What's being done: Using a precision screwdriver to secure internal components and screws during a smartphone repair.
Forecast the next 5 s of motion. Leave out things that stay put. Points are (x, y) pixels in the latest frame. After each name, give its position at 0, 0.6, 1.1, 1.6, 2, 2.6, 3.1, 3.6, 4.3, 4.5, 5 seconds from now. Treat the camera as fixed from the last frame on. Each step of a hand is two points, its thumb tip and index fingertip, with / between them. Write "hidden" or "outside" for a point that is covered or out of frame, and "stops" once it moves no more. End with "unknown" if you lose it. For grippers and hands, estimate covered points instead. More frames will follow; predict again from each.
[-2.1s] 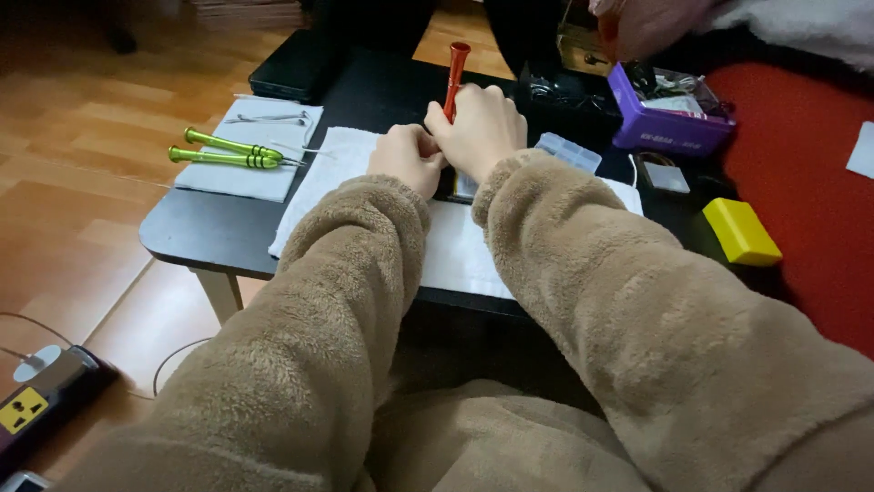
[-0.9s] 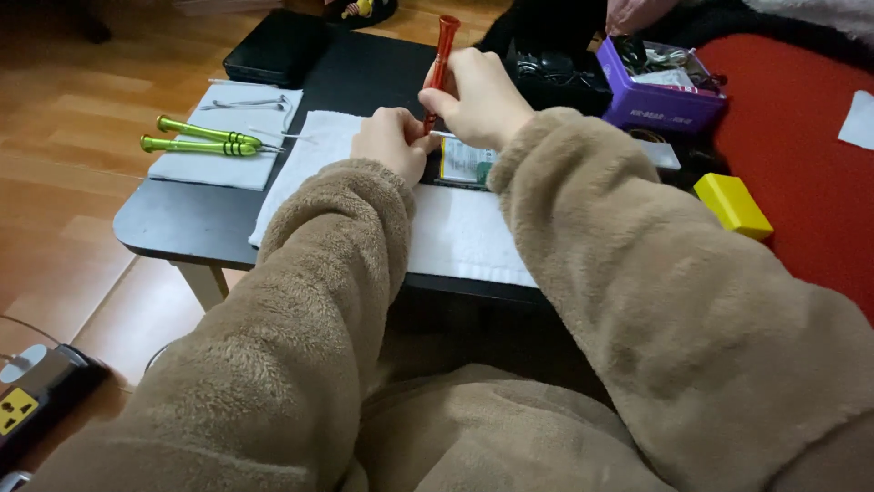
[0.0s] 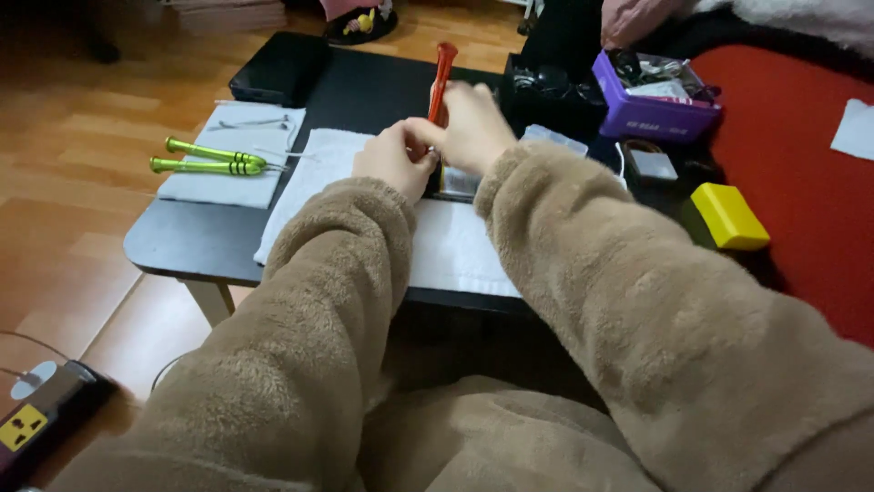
red precision screwdriver: (438, 87) (559, 131) (556, 138) (545, 115) (539, 127) (518, 146) (518, 144) (530, 120) (455, 123) (447, 128) (441, 119)
left hand: (430, 155)/(420, 158) (430, 160)/(430, 152) (429, 159)/(429, 154) (429, 159)/(430, 154) (431, 160)/(432, 157) (431, 156)/(434, 152) (430, 156)/(434, 149) (432, 154)/(429, 127) (454, 155)/(455, 147) (451, 156)/(452, 149) (453, 147)/(450, 141)
right hand: (407, 120)/(442, 133) (568, 134)/(547, 133) (564, 146)/(537, 142) (552, 136)/(527, 143) (533, 142)/(529, 140) (531, 153)/(537, 144) (537, 155)/(550, 134) (531, 132)/(533, 140) (448, 138)/(455, 158) (445, 143)/(455, 160) (446, 134)/(455, 156)

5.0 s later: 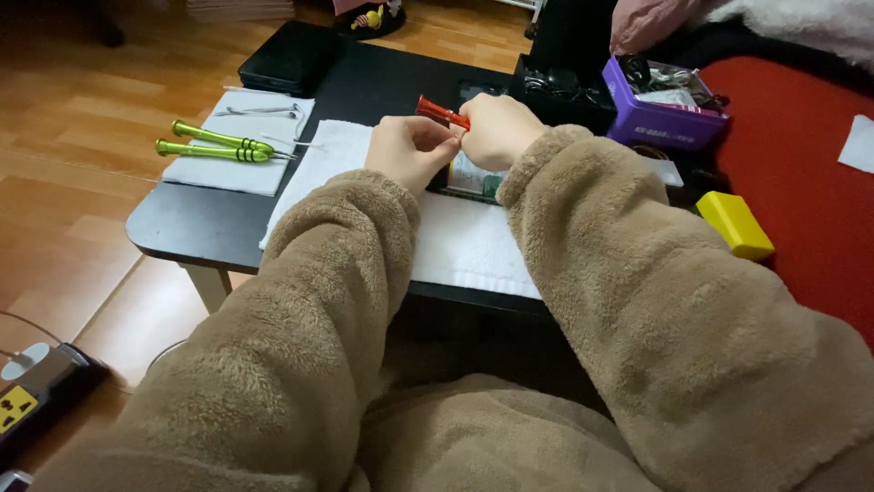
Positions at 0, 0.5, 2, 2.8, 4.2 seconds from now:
red precision screwdriver: (451, 116) (455, 119) (467, 117) stops

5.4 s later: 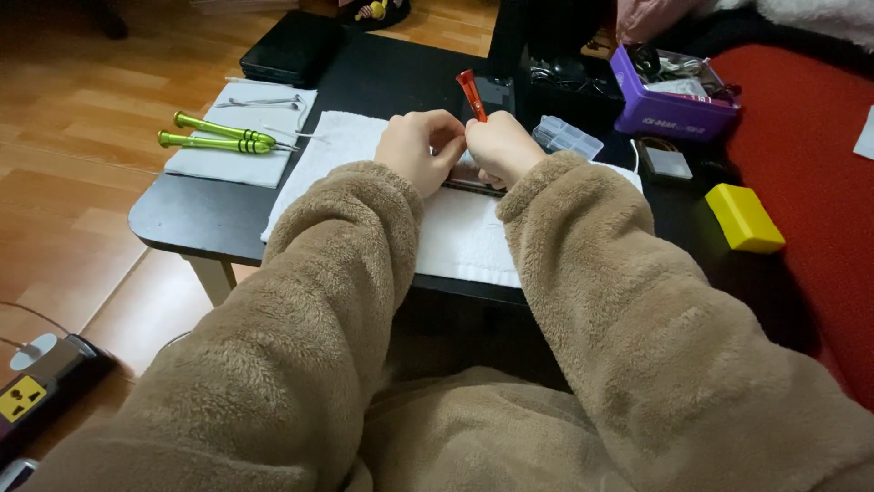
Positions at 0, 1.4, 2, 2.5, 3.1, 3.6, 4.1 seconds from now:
red precision screwdriver: (475, 101) (490, 108) (553, 101) (540, 100) stops
right hand: (478, 122)/(473, 142) (480, 119)/(463, 135) (555, 74)/(506, 108) (501, 88)/(493, 114) (497, 92)/(497, 111) (496, 92)/(498, 109) (491, 99)/(494, 112)

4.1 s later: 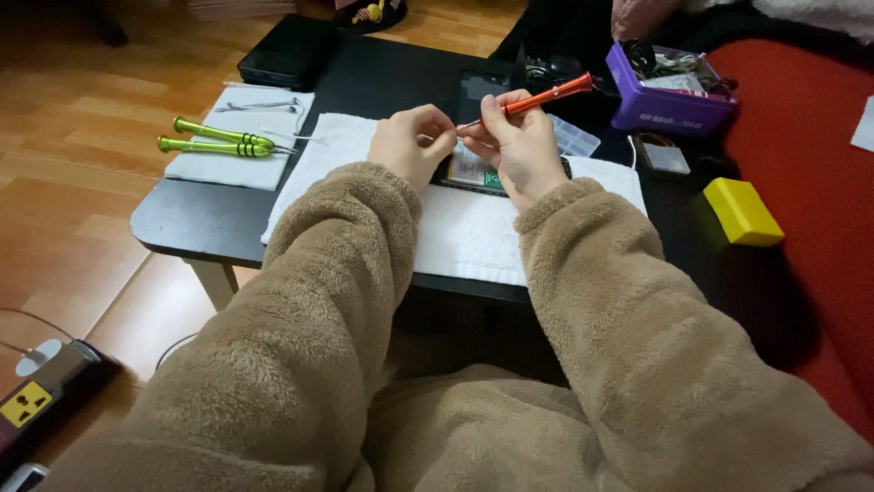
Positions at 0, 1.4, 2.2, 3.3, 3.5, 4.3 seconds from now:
red precision screwdriver: (531, 101) (525, 97) (472, 71) (533, 73) (541, 63) (504, 67)
left hand: (453, 132)/(455, 140) (411, 134)/(432, 127) (419, 140)/(428, 130) (466, 163)/(438, 142) (465, 163)/(433, 135) (460, 161)/(435, 133)
right hand: (485, 98)/(488, 111) (479, 104)/(485, 112) (442, 101)/(450, 102) (488, 84)/(490, 88) (490, 74)/(495, 81) (457, 84)/(470, 88)

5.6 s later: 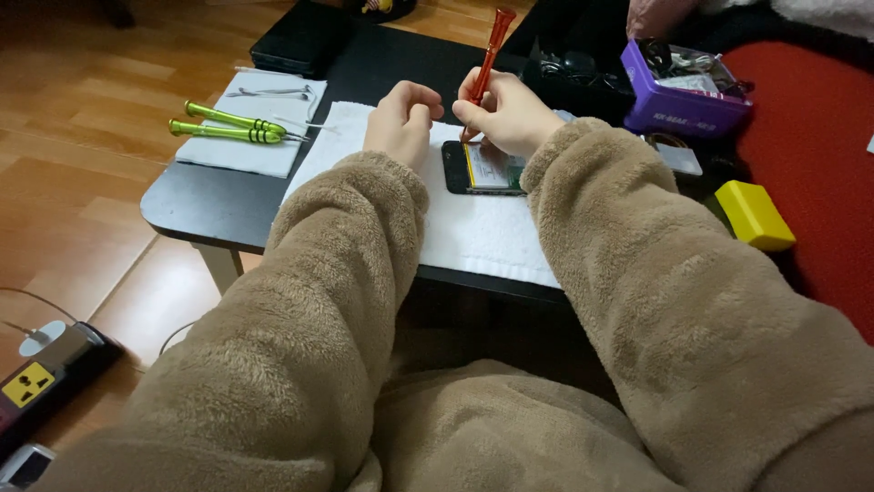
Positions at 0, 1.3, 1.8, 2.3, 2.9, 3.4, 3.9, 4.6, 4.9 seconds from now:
red precision screwdriver: (486, 71) (465, 69) (493, 74) (481, 63) (490, 67) (487, 74) (473, 72) (476, 67) (483, 73)
left hand: (418, 109)/(439, 103) (410, 133)/(436, 114) (420, 133)/(441, 120) (459, 133)/(457, 137) (471, 133)/(459, 139) (469, 140)/(462, 138) (465, 138)/(458, 140) (461, 136)/(453, 145) (462, 136)/(460, 143)
right hand: (454, 104)/(462, 109) (443, 112)/(450, 113) (442, 109)/(486, 117) (436, 82)/(477, 124) (453, 82)/(493, 95) (465, 103)/(462, 104) (449, 100)/(456, 95) (442, 90)/(468, 105) (454, 92)/(475, 109)

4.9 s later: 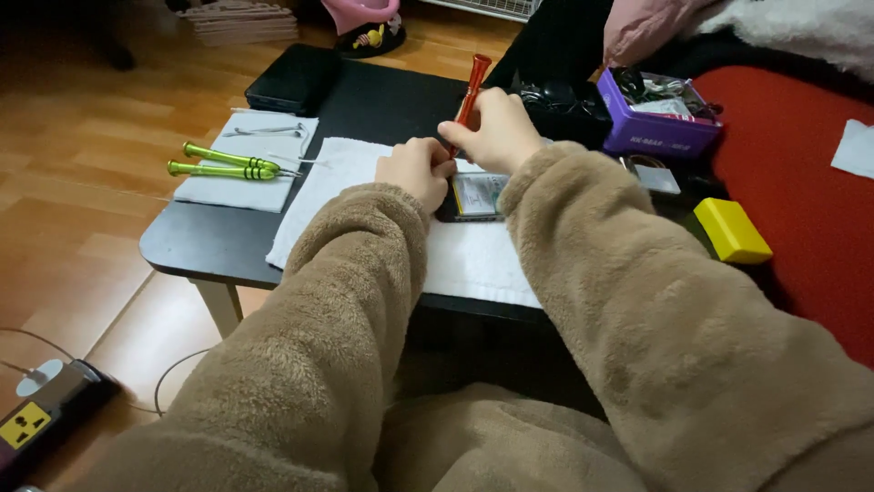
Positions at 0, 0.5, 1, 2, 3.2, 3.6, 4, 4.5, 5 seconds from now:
red precision screwdriver: (467, 107) (462, 103) (463, 103) (584, 121) (535, 149) (532, 149) stops
right hand: (441, 125)/(461, 140) (438, 129)/(450, 132) (427, 131)/(464, 138) (583, 142)/(562, 141) (535, 160)/(535, 150) (537, 161)/(537, 148) (541, 160)/(540, 148) stops

